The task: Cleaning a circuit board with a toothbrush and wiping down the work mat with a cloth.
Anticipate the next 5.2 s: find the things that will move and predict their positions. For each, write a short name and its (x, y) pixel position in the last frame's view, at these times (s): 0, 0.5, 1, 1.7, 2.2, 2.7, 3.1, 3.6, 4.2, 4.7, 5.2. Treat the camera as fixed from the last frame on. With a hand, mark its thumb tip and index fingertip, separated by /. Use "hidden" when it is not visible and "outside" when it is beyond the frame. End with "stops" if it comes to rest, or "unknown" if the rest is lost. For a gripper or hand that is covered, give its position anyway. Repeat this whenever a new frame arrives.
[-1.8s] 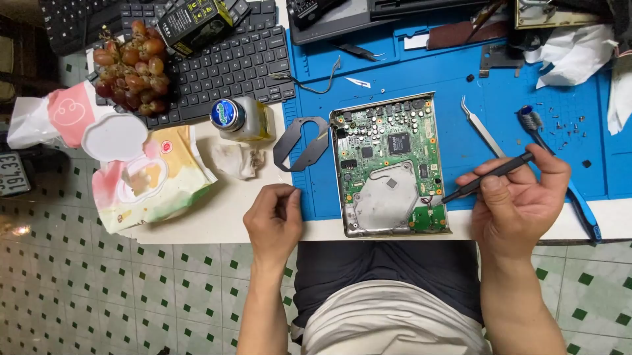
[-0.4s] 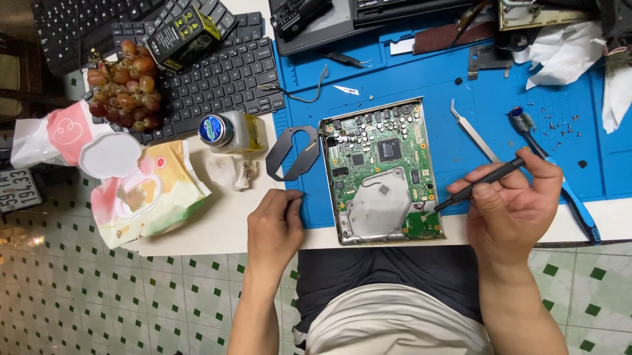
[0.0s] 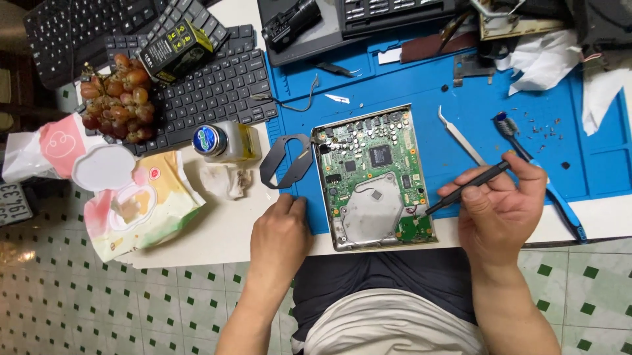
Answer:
black precision screwdriver: (467, 187) (462, 189) (458, 188) (461, 187) (464, 187) (464, 186) (470, 183) (434, 195) (428, 196) (430, 195) (426, 193)
left hand: (289, 226)/(298, 217) (293, 210)/(300, 210) (289, 214)/(295, 209) (289, 206)/(294, 204) (292, 203)/(303, 197) (292, 207)/(289, 193) (331, 221)/(321, 206) (346, 218)/(324, 201) (348, 216)/(325, 201) (353, 212)/(338, 211) (341, 206)/(341, 195)
right hand: (468, 191)/(505, 159) (469, 194)/(503, 160) (469, 193)/(501, 160) (471, 192)/(504, 158) (470, 190)/(505, 159) (468, 190)/(504, 159) (470, 191)/(488, 155) (404, 216)/(432, 195) stops

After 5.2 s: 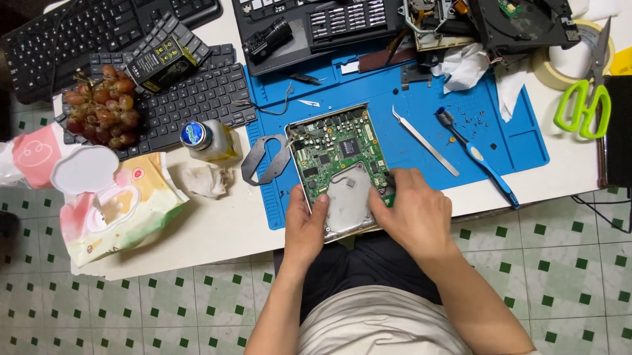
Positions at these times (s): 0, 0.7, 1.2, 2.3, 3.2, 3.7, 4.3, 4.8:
black precision screwdriver: (389, 180) (419, 159) (408, 176) stops
metal chassis with green main board: (341, 172) (337, 170) (329, 184) (354, 175) stops
black plastic disc drive frame: (519, 22) (519, 22) (519, 22) outside outside outside outside outside
small narrow green circuit board: (510, 8) (510, 8) (510, 8) (510, 8) outside outside (410, 94) (320, 119)
left hand: (317, 196)/(316, 187) (317, 198)/(292, 180) (310, 202)/(306, 200) (432, 65)/(441, 35) outside outside (399, 70)/(401, 84) (307, 101)/(307, 112)
right hand: (372, 193)/(393, 177) (412, 161)/(414, 140) (532, 71)/(540, 14) (576, 15)/(578, 5) (581, 22)/(579, 9) (529, 54)/(529, 39) (446, 104)/(455, 33) (479, 29)/(505, 14)

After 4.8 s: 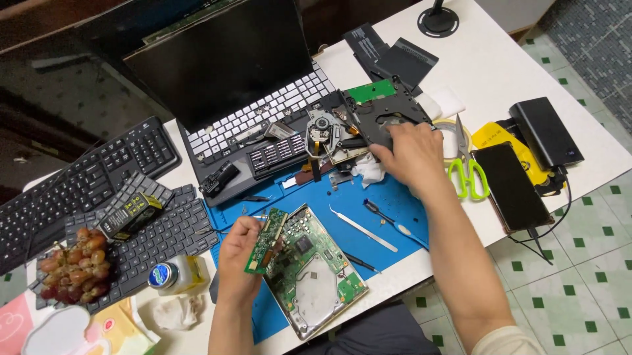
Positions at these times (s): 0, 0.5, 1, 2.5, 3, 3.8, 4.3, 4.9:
black plastic disc drive frame: (387, 116) (394, 113) (400, 107) (389, 121) stops
small narrow green circuit board: (267, 241) (277, 231) (279, 226) (255, 243) (260, 213) (260, 209) (261, 214) (270, 227)
left hand: (255, 227)/(258, 234) (267, 221)/(269, 229) (270, 218)/(273, 225) (270, 227)/(271, 231) (233, 233)/(262, 218) (251, 228)/(259, 245) (247, 230)/(258, 247) (251, 236)/(259, 256)
right hand: (371, 145)/(387, 130) (375, 157)/(387, 151) (380, 155)/(390, 148) (277, 233)/(280, 229) (292, 199)/(300, 209) (291, 194)/(301, 214) (297, 196)/(279, 211) (304, 209)/(302, 214)

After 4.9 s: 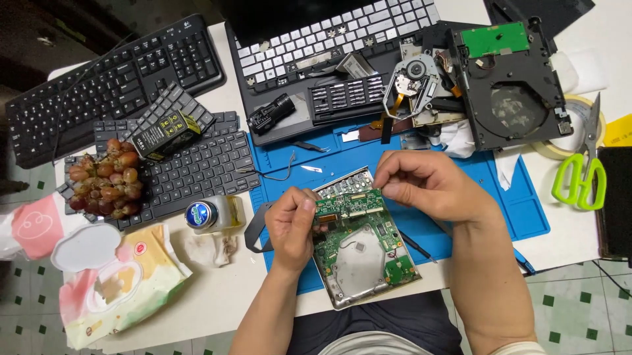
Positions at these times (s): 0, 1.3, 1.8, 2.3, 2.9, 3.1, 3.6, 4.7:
small narrow green circuit board: (349, 206) (340, 188) (339, 186) (351, 184) (335, 180) (340, 180) (366, 190) (346, 182)
blue and white toothbrush: (519, 259) (519, 259) (479, 228) (486, 220) (407, 168) (382, 184) (416, 168) (405, 170)
left hand: (306, 198)/(309, 221) (296, 190)/(309, 209) (303, 190)/(305, 207) (314, 194)/(317, 202) (305, 192)/(312, 200) (309, 195)/(314, 203) (327, 198)/(332, 205) (353, 216)/(340, 168)
right hand: (383, 184)/(378, 189) (393, 155)/(380, 129) (468, 221)/(481, 207) (492, 218)/(485, 210) (418, 171)/(416, 173) (391, 190)/(393, 192) (396, 178)/(408, 189) (409, 183)/(410, 178)

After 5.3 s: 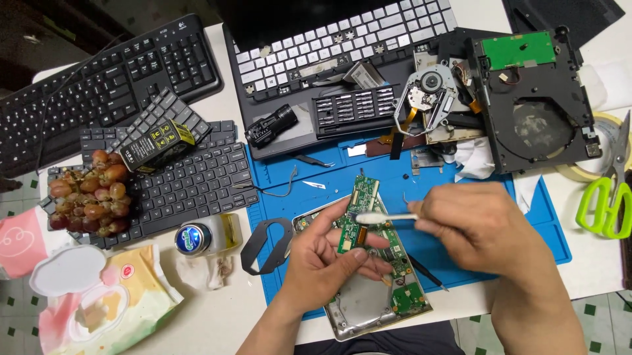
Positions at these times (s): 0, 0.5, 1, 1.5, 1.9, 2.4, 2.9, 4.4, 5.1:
small narrow green circuit board: (358, 214) (360, 210) (356, 204) (358, 205) (360, 207) (361, 212) (359, 211) (373, 251) (374, 238)
blue and white toothbrush: (417, 217) (406, 227) (408, 224) (414, 202) (412, 226) (441, 185) (448, 181) (420, 215) (425, 204)
left hand: (363, 253)/(353, 197) (364, 250)/(353, 194) (363, 246)/(349, 190) (364, 244)/(352, 192) (365, 246)/(355, 197) (366, 250)/(357, 200) (363, 247)/(359, 201) (360, 235)/(366, 247) (355, 222)/(365, 225)
right hand: (416, 222)/(424, 224) (407, 227)/(415, 232) (409, 228)/(419, 230) (414, 202)/(413, 198) (408, 228)/(412, 229) (438, 186)/(443, 191) (445, 180)/(442, 177) (387, 229)/(390, 236) (394, 217)/(396, 224)

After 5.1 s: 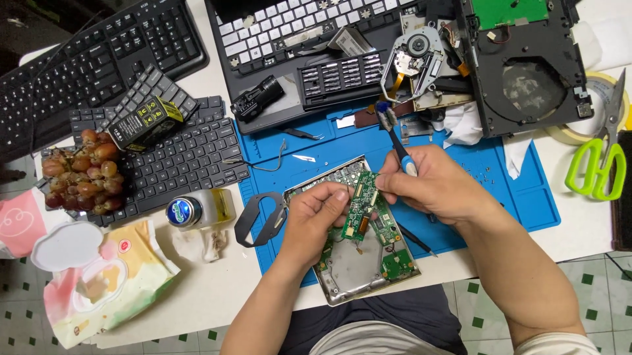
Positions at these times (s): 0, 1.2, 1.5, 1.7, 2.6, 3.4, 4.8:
small narrow green circuit board: (361, 205) (368, 207) (360, 199) (358, 197) (369, 194) (371, 206) (348, 195)
blue and white toothbrush: (408, 166) (398, 167) (403, 167) (404, 162) (410, 160) (404, 165) (404, 181)
left hand: (343, 190)/(354, 193) (373, 222)/(368, 206) (353, 200)/(350, 198) (345, 194)/(341, 193) (357, 216)/(348, 210) (359, 217)/(361, 199) (325, 192)/(356, 173)
right hand: (381, 183)/(383, 189) (365, 177)/(361, 176) (370, 174)/(366, 175) (373, 170)/(368, 171) (377, 170)/(372, 166) (374, 177)/(369, 171) (397, 175)/(398, 180)

